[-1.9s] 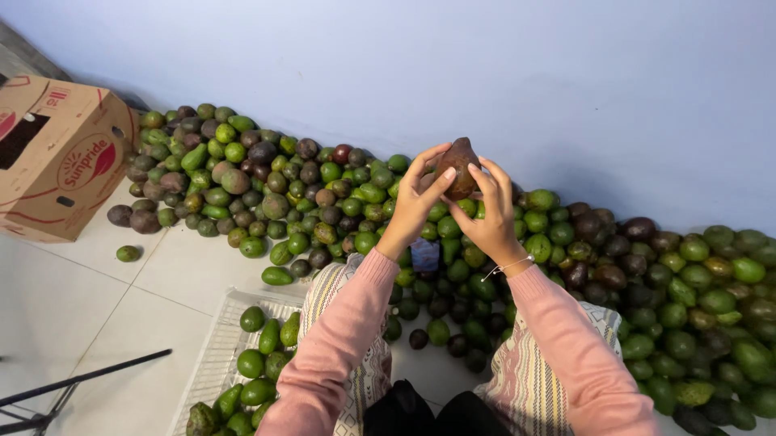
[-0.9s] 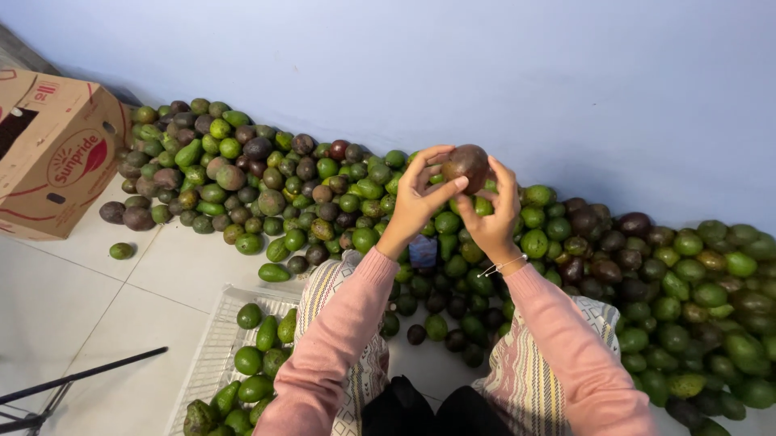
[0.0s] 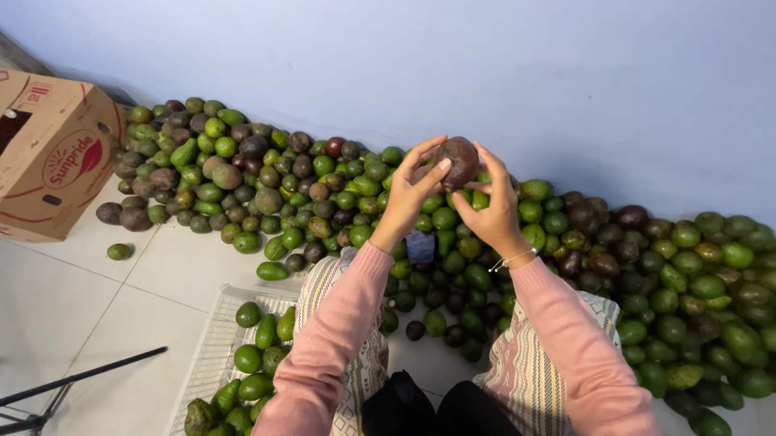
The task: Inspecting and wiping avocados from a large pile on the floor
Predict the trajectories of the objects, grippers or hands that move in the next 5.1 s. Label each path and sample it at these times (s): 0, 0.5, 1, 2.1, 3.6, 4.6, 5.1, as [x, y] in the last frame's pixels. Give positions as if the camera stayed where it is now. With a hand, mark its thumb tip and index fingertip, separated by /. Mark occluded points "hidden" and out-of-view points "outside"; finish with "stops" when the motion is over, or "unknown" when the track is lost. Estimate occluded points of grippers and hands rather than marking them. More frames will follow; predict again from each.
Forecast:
dark brown avocado: [457, 162] [458, 165] [460, 163] [456, 141] [444, 157] [445, 148] [453, 149]
left hand: [453, 162]/[446, 137] [456, 166]/[448, 141] [459, 167]/[449, 140] [455, 142]/[443, 117] [447, 151]/[446, 129] [443, 150]/[433, 126] [438, 158]/[436, 128]
right hand: [454, 187]/[480, 148] [448, 187]/[478, 151] [447, 194]/[475, 156] [447, 164]/[475, 127] [435, 179]/[439, 160] [431, 175]/[455, 141] [434, 177]/[472, 144]

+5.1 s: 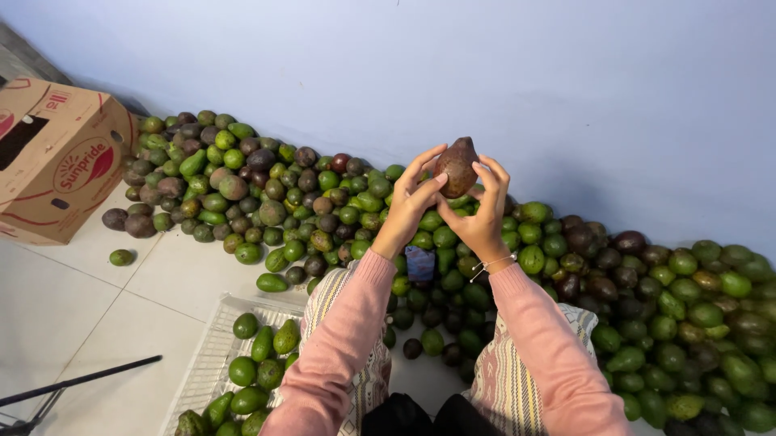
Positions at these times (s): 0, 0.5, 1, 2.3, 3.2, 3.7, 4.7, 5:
dark brown avocado: [456, 168] [457, 168] [463, 175] [462, 170] [462, 171] [459, 171] [460, 169] [472, 168]
left hand: [442, 177]/[440, 147] [450, 174]/[446, 144] [468, 185]/[455, 148] [451, 167]/[450, 145] [457, 172]/[457, 142] [457, 171]/[455, 142] [446, 166]/[446, 147] [469, 182]/[458, 147]
right hand: [437, 194]/[474, 164] [443, 192]/[477, 160] [450, 192]/[487, 165] [445, 196]/[475, 163] [455, 192]/[479, 162] [446, 193]/[483, 160] [451, 191]/[477, 154] [467, 187]/[499, 157]

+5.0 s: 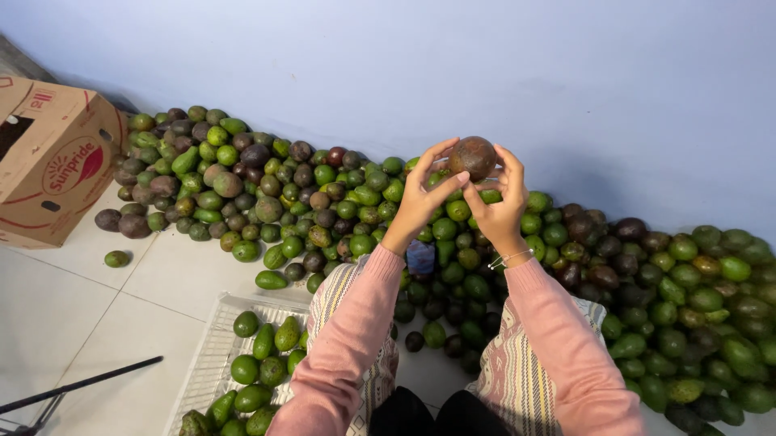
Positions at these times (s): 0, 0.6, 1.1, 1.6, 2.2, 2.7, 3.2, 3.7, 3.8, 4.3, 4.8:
dark brown avocado: [472, 159] [469, 161] [466, 163] [458, 160] [462, 163] [465, 168] [463, 167] [458, 161] [460, 164] [461, 164] [454, 164]
left hand: [469, 174]/[457, 138] [466, 171]/[452, 142] [463, 165]/[454, 141] [447, 157]/[445, 141] [453, 163]/[449, 142] [462, 166]/[453, 138] [476, 187]/[466, 141] [462, 169]/[450, 131] [463, 173]/[451, 134] [467, 170]/[455, 140] [446, 158]/[441, 138]
right hand: [467, 179]/[500, 147] [455, 183]/[494, 147] [452, 187]/[482, 148] [448, 191]/[478, 150] [451, 181]/[485, 144] [452, 182]/[485, 145] [446, 188]/[477, 158] [448, 187]/[473, 161] [448, 186]/[476, 159] [452, 186]/[473, 167] [442, 207]/[453, 165]

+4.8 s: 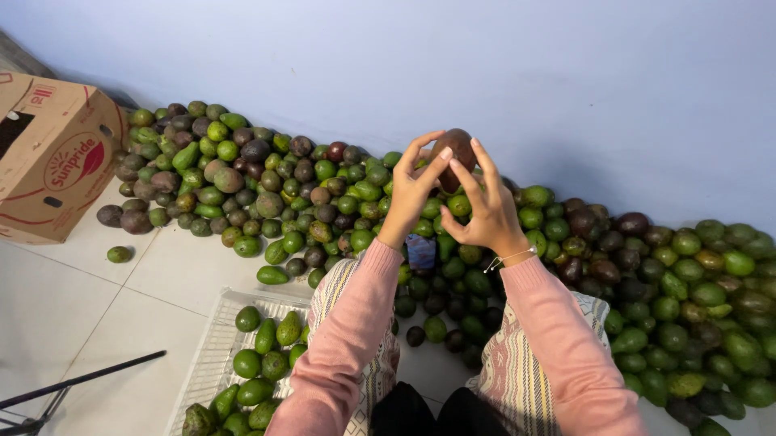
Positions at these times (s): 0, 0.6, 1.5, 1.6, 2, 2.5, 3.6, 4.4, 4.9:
dark brown avocado: [453, 159] [463, 151] [417, 140] [414, 139] [409, 139] [394, 131] [451, 167] [467, 169] [453, 167]
small blue cloth: [421, 252] [421, 252] [421, 252] [421, 252] [420, 243] [420, 251] [481, 159] [502, 159] [499, 168]
left hand: [446, 153]/[441, 133] [449, 150]/[447, 133] [416, 138]/[413, 132] [416, 137]/[407, 131] [412, 135]/[404, 133] [404, 125]/[392, 118] [449, 167]/[447, 145] [475, 171]/[465, 152] [466, 167]/[449, 148]
right hand: [441, 202]/[452, 159] [445, 175]/[482, 138] [433, 214]/[436, 211] [431, 249]/[432, 237] [413, 267]/[415, 243] [416, 262]/[424, 257] [467, 140]/[457, 144] [495, 147]/[488, 148] [486, 151]/[479, 149]

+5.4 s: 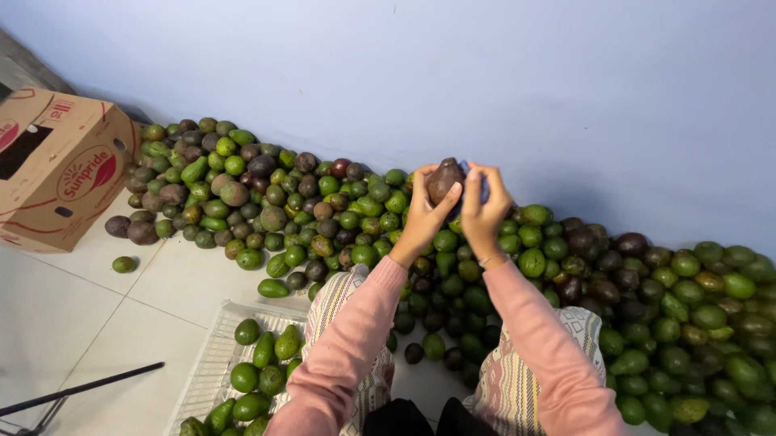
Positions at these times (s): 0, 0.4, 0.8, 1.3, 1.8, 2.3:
left hand: [457, 186]/[441, 166] [460, 195]/[451, 170] [452, 185]/[450, 168] [464, 189]/[447, 158] [472, 194]/[453, 158] [467, 190]/[456, 163]
right hand: [476, 170]/[467, 171] [480, 165]/[468, 167] [482, 173]/[471, 167] [486, 168]/[475, 162] [495, 163]/[484, 158] [490, 166]/[477, 159]

